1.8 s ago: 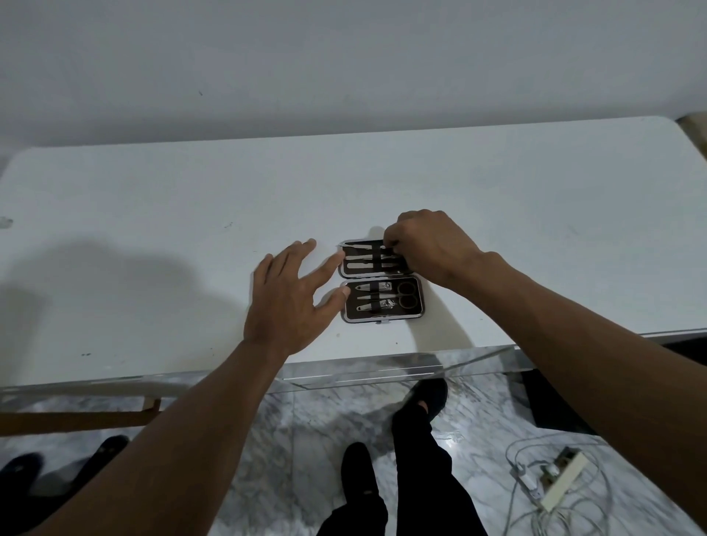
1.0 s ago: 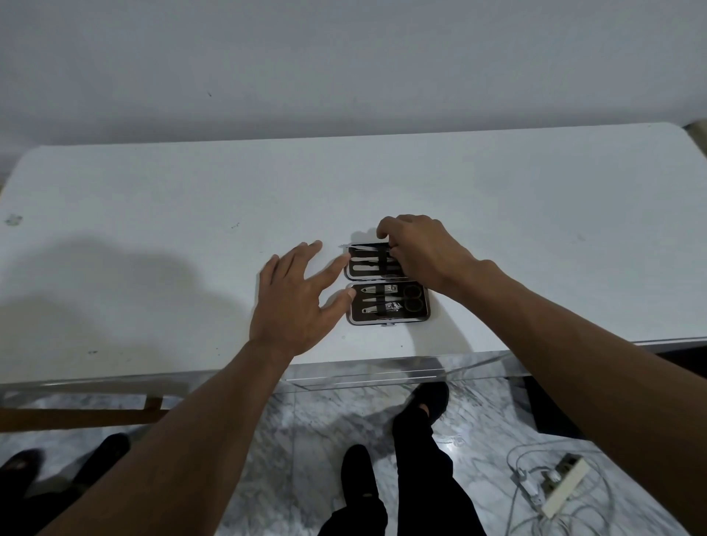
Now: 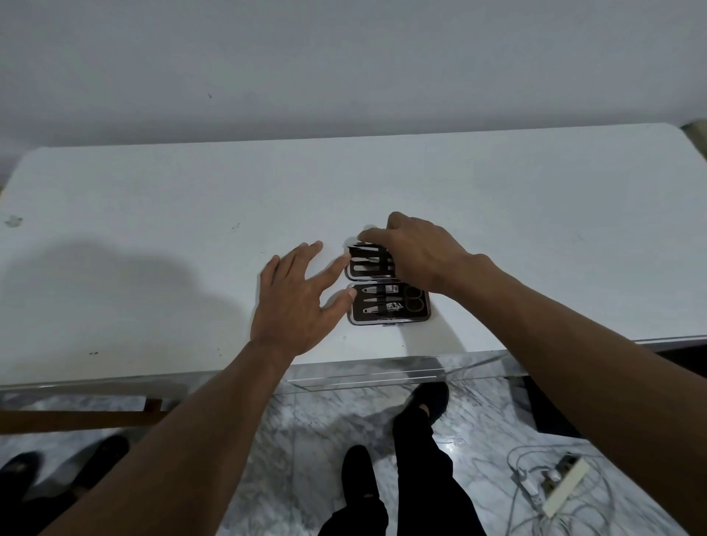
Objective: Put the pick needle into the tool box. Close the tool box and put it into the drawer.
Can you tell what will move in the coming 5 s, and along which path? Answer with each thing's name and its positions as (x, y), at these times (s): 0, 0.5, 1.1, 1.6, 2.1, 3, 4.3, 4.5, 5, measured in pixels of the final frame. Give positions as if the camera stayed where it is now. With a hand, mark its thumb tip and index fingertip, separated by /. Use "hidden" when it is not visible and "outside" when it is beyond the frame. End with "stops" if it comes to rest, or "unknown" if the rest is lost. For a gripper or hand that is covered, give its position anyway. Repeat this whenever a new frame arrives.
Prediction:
brown checkered manicure tool box: (387, 284) (387, 284) (387, 283) (385, 282) (386, 281) (386, 280) (391, 288) (391, 290) (392, 301)
left hand: (345, 288)/(341, 256) (344, 288)/(341, 256) (347, 289)/(341, 254) (354, 283)/(341, 250) (349, 286)/(345, 268) (352, 298)/(344, 264) (352, 268)/(359, 271) (363, 267)/(357, 275) (368, 279)/(358, 270)
right hand: (391, 249)/(357, 226) (395, 249)/(352, 232) (419, 265)/(414, 253) (440, 288)/(438, 288) (440, 279)/(423, 286) (430, 293)/(409, 269) (428, 250)/(425, 267) (427, 256)/(427, 273) (426, 279)/(424, 276)

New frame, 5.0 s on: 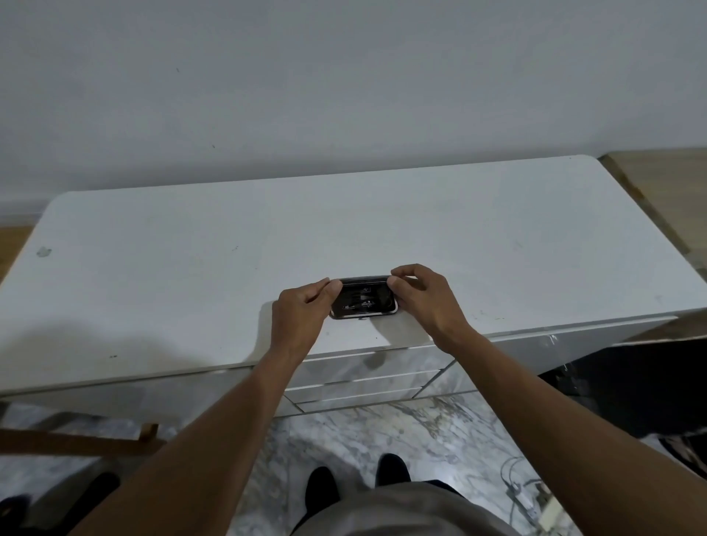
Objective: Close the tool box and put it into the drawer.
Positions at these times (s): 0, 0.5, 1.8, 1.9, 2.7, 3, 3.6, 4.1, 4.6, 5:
white drawer: (365, 368) (365, 368) (365, 368) (365, 368) (365, 368) (367, 368) (370, 397) (378, 456) (381, 468) (380, 458)
left hand: (342, 278)/(336, 275) (339, 313)/(327, 289) (341, 310)/(329, 288) (340, 312)/(331, 290) (360, 403)/(356, 377) (361, 397)/(339, 349) (364, 440)/(337, 393) outside/(336, 484) outside/(340, 508) outside/(342, 533)
right hand: (388, 278)/(389, 277) (392, 310)/(391, 289) (393, 305)/(392, 283) (393, 306)/(393, 282) (400, 389)/(402, 361) (391, 388)/(393, 340) (399, 415)/(400, 383) (414, 535)/(427, 473) outside/(433, 498) outside/(434, 522)

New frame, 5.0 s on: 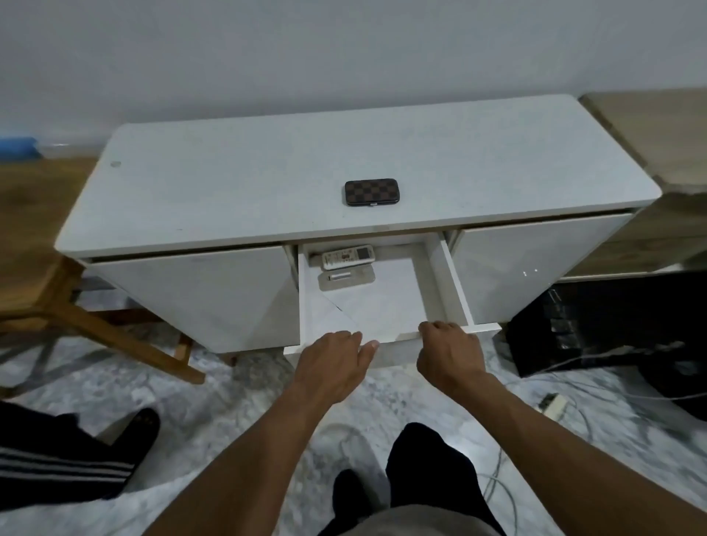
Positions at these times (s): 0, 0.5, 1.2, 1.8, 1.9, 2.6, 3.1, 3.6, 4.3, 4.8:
brown checkered manicure tool box: (371, 192) (371, 192) (374, 205) (375, 277) (374, 281) (371, 291) (371, 287) (374, 292) stops
left hand: (371, 340)/(356, 347) (347, 224)/(337, 216) (351, 240)/(339, 208) (355, 241)/(338, 209) (356, 243)/(337, 210) (349, 257)/(336, 213) (351, 261)/(337, 213) (353, 236)/(339, 210) (379, 357)/(358, 321) (387, 359)/(361, 322)
right hand: (433, 348)/(426, 337) (387, 219)/(386, 216) (372, 220)/(377, 198) (377, 292)/(378, 266) (377, 295)/(377, 270) (374, 307)/(364, 282) (374, 302)/(366, 276) (380, 270)/(388, 258) (406, 336)/(415, 308) (419, 359)/(424, 311)

